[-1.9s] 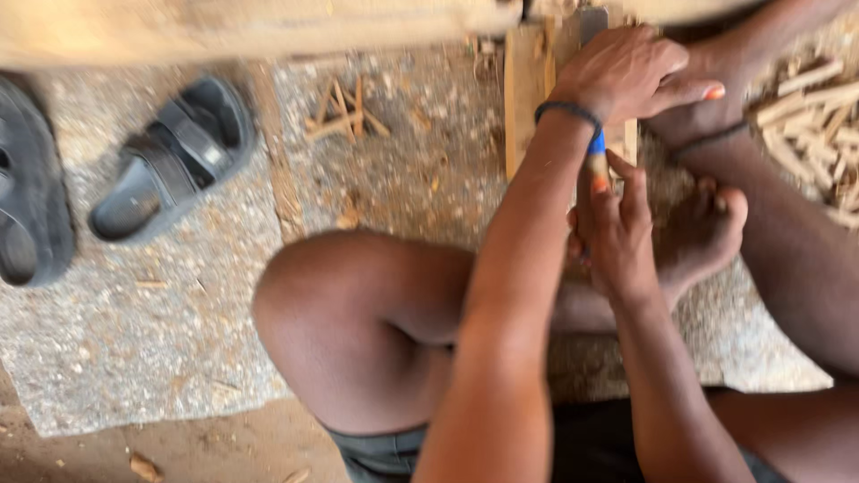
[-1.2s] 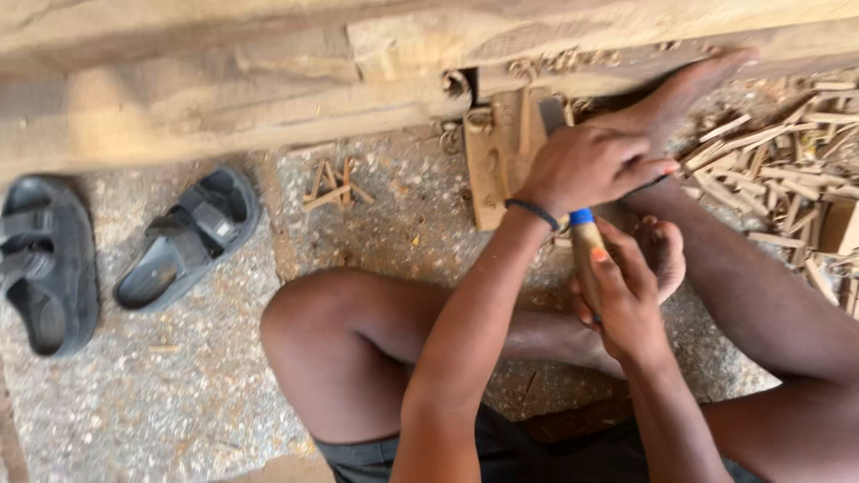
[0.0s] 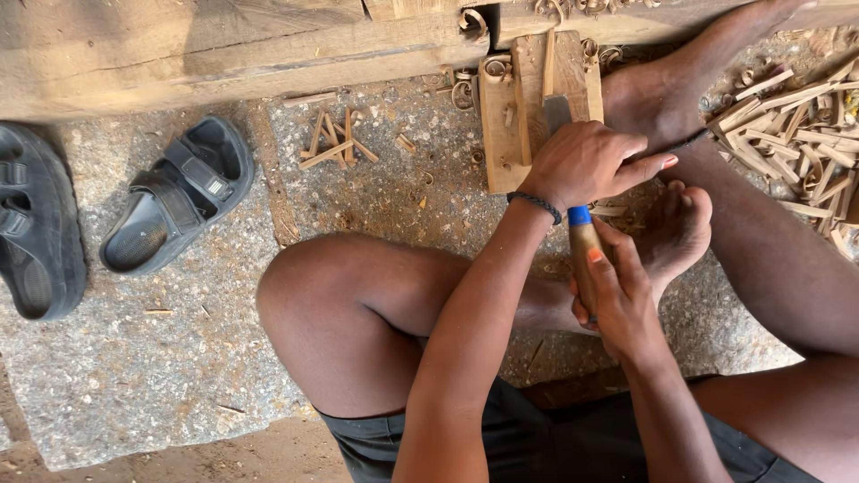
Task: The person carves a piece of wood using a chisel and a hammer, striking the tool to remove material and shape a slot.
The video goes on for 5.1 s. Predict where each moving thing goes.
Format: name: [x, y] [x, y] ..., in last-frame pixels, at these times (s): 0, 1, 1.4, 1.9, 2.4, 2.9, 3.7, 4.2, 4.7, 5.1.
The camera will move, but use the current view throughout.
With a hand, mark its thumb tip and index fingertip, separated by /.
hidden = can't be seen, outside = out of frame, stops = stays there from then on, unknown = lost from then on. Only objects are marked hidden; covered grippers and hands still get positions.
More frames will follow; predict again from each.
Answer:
chisel with wooden handle and blue collar: [578, 215] [563, 172] [570, 145] [645, 158] [650, 196] [646, 200] [596, 229] [595, 228] [580, 219] [570, 195]
left hand: [667, 171]/[620, 174] [657, 120]/[616, 120] [669, 89]/[614, 94] [561, 98]/[539, 70] [564, 116]/[553, 76] [557, 114]/[538, 45] [678, 202]/[629, 192] [674, 204]/[625, 193] [653, 162]/[634, 160] [650, 141]/[618, 145]
right hand: [597, 252]/[590, 225] [574, 202]/[570, 187] [577, 173]/[573, 154] [657, 201]/[641, 176] [654, 240]/[656, 213] [650, 244]/[655, 215] [620, 262]/[606, 240] [617, 263]/[604, 240] [597, 258]/[592, 236] [577, 235]/[580, 214]

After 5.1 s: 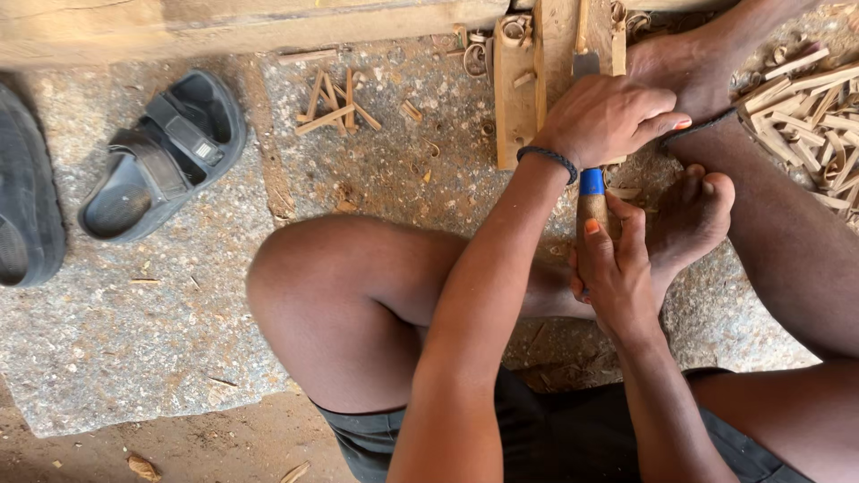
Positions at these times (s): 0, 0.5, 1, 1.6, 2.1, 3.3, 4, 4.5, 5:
chisel with wooden handle and blue collar: [591, 181] [598, 134] [623, 177] [628, 216] [615, 210] [596, 144] [613, 122] [707, 122] [702, 155]
left hand: [684, 125]/[645, 127] [702, 62]/[664, 59] [726, 135]/[678, 122] [727, 182]/[682, 173] [714, 167]/[657, 168] [703, 98]/[649, 90] [632, 70]/[617, 51] [584, 87]/[575, 41] [590, 91]/[586, 58]
right hand: [597, 226]/[600, 203] [598, 173]/[603, 150] [638, 225]/[636, 196] [650, 257]/[638, 233] [637, 252]/[626, 228] [602, 177]/[602, 162] [630, 166]/[623, 145] [727, 164]/[706, 163] [711, 198]/[704, 188]

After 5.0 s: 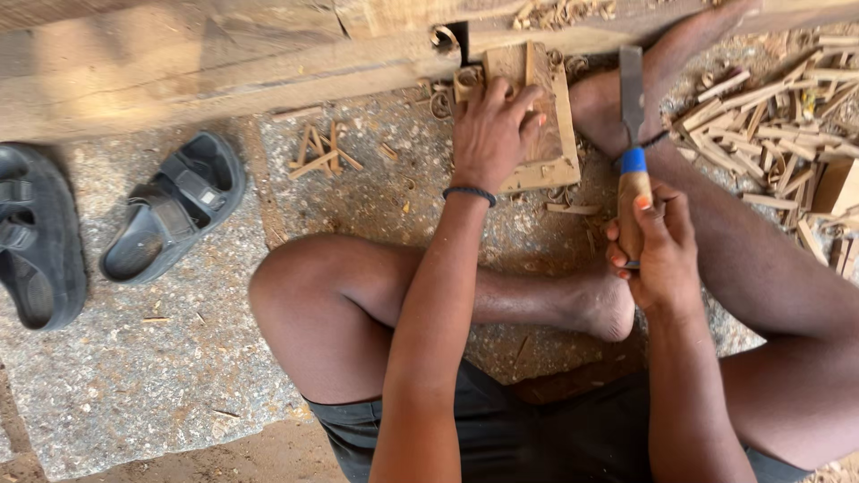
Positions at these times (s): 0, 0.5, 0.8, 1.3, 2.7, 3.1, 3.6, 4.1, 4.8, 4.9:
chisel with wooden handle and blue collar: [632, 161] [607, 201] [581, 221] [559, 212] [550, 160] [553, 140] [593, 131] [641, 162] [630, 190] [624, 189]
left hand: [540, 120]/[533, 94] [549, 106]/[510, 40] [657, 189]/[649, 154] [636, 168]/[603, 169] [632, 121]/[590, 118] [639, 95]/[594, 98] [554, 102]/[539, 94] [545, 124]/[530, 82] [525, 114]/[511, 80] [525, 117]/[511, 84]
right hand: [644, 196]/[642, 189] [612, 242]/[614, 222] [594, 255]/[590, 236] [571, 245]/[569, 232] [551, 186]/[553, 180] [554, 168]/[558, 164] [610, 171]/[606, 174] [650, 199]/[642, 195] [633, 226]/[640, 216] [629, 226]/[634, 215]

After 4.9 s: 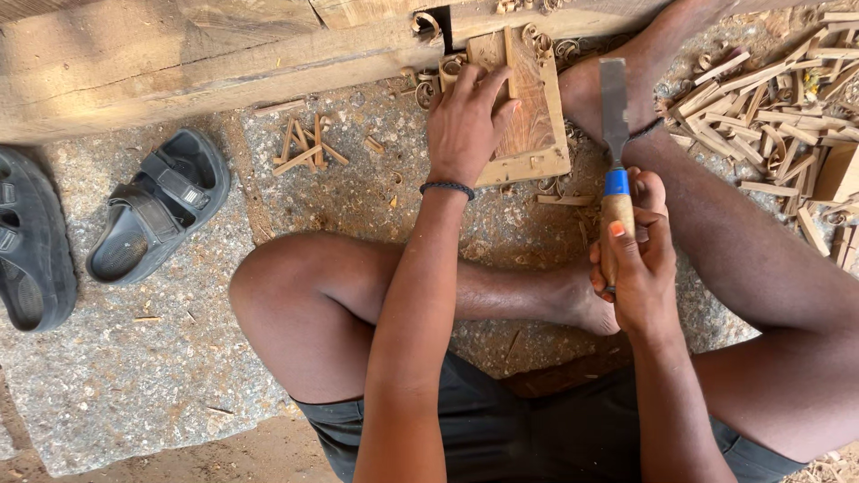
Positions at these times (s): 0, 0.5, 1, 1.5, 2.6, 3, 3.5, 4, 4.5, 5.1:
chisel with wooden handle and blue collar: [616, 181] [576, 198] [555, 212] [534, 202] [526, 150] [523, 131] [761, 133] [719, 145] [766, 143] hidden
thin wooden stick: [510, 62] [509, 61] [509, 61] [509, 61] [509, 61] [509, 61] [509, 61] [460, 60] [266, 46] [301, 135]
left hand: [517, 107]/[503, 71] [542, 100]/[497, 43] [617, 176]/[587, 166] [593, 145]/[572, 151] [582, 87]/[562, 95] [579, 72]/[562, 78] [529, 87]/[481, 53] [450, 77]/[435, 90] [281, 51]/[262, 39] [686, 106]/[682, 100]
right hand: [621, 220]/[627, 208] [589, 235]/[585, 227] [574, 241]/[564, 238] [547, 238]/[545, 236] [527, 175]/[534, 185] [522, 154]/[525, 162] [753, 173]/[729, 178] [709, 188]/[700, 190] [742, 190]/[733, 193] outside

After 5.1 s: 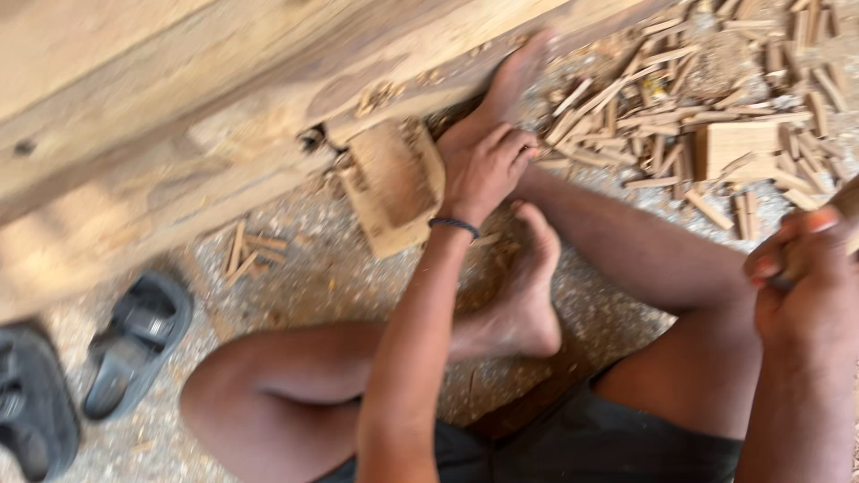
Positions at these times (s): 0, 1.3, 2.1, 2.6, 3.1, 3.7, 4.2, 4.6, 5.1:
chisel with wooden handle and blue collar: hidden [828, 204] [708, 205] [595, 223] [511, 226] [474, 256] [487, 248] [461, 261] [453, 259]
thin wooden stick: hidden [462, 143] [376, 158] [381, 160] [378, 149] [384, 147] [375, 149] [366, 152] [366, 152]
left hand: [529, 150]/[525, 145] [461, 151]/[465, 133] [362, 182]/[368, 144] [399, 189]/[385, 159] [401, 179]/[385, 150] [401, 173]/[382, 123] [470, 192]/[426, 121] [514, 229]/[510, 178] [502, 225]/[490, 189]
right hand: [817, 228]/[818, 235] [772, 257]/[802, 249] [662, 257]/[693, 251] [570, 274]/[594, 263] [501, 277]/[519, 256] [479, 297]/[492, 287] [493, 288]/[506, 250] [472, 293]/[474, 259] [469, 287]/[465, 258]

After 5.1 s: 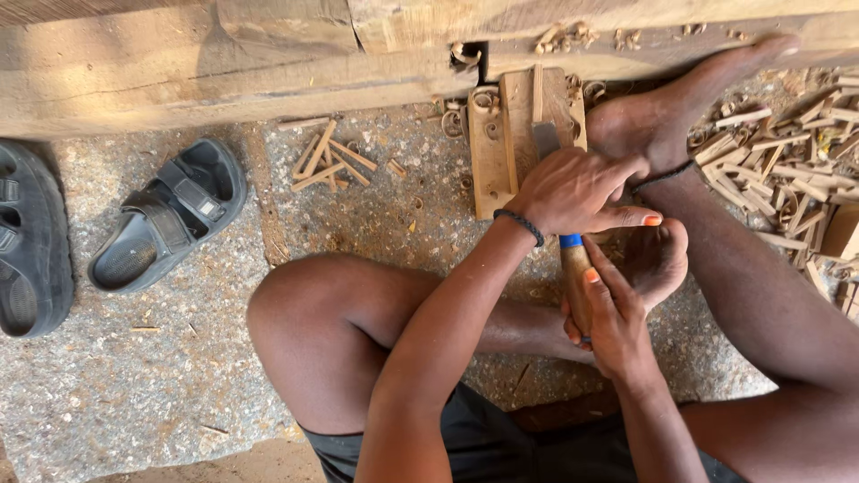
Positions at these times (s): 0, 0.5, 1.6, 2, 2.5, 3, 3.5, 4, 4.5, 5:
chisel with wooden handle and blue collar: [570, 239] [548, 222] [546, 178] [612, 209] [581, 233] [660, 210] [636, 217] [620, 222] [592, 228] [593, 227]
left hand: [650, 221]/[636, 176] [629, 178]/[586, 187] [638, 124]/[602, 117] [695, 175]/[666, 167] [657, 203]/[623, 202] [626, 158]/[623, 139] [532, 130]/[521, 97] [521, 117]/[503, 90] [535, 116]/[505, 65] [543, 122]/[510, 70]
right hand: [591, 276]/[582, 241] [554, 257]/[560, 222] [548, 201]/[552, 171] [626, 239]/[617, 210] [598, 264]/[589, 236] [666, 251]/[667, 218] [645, 260]/[642, 230] [628, 262]/[632, 234] [609, 266]/[607, 238] [608, 265]/[604, 237]

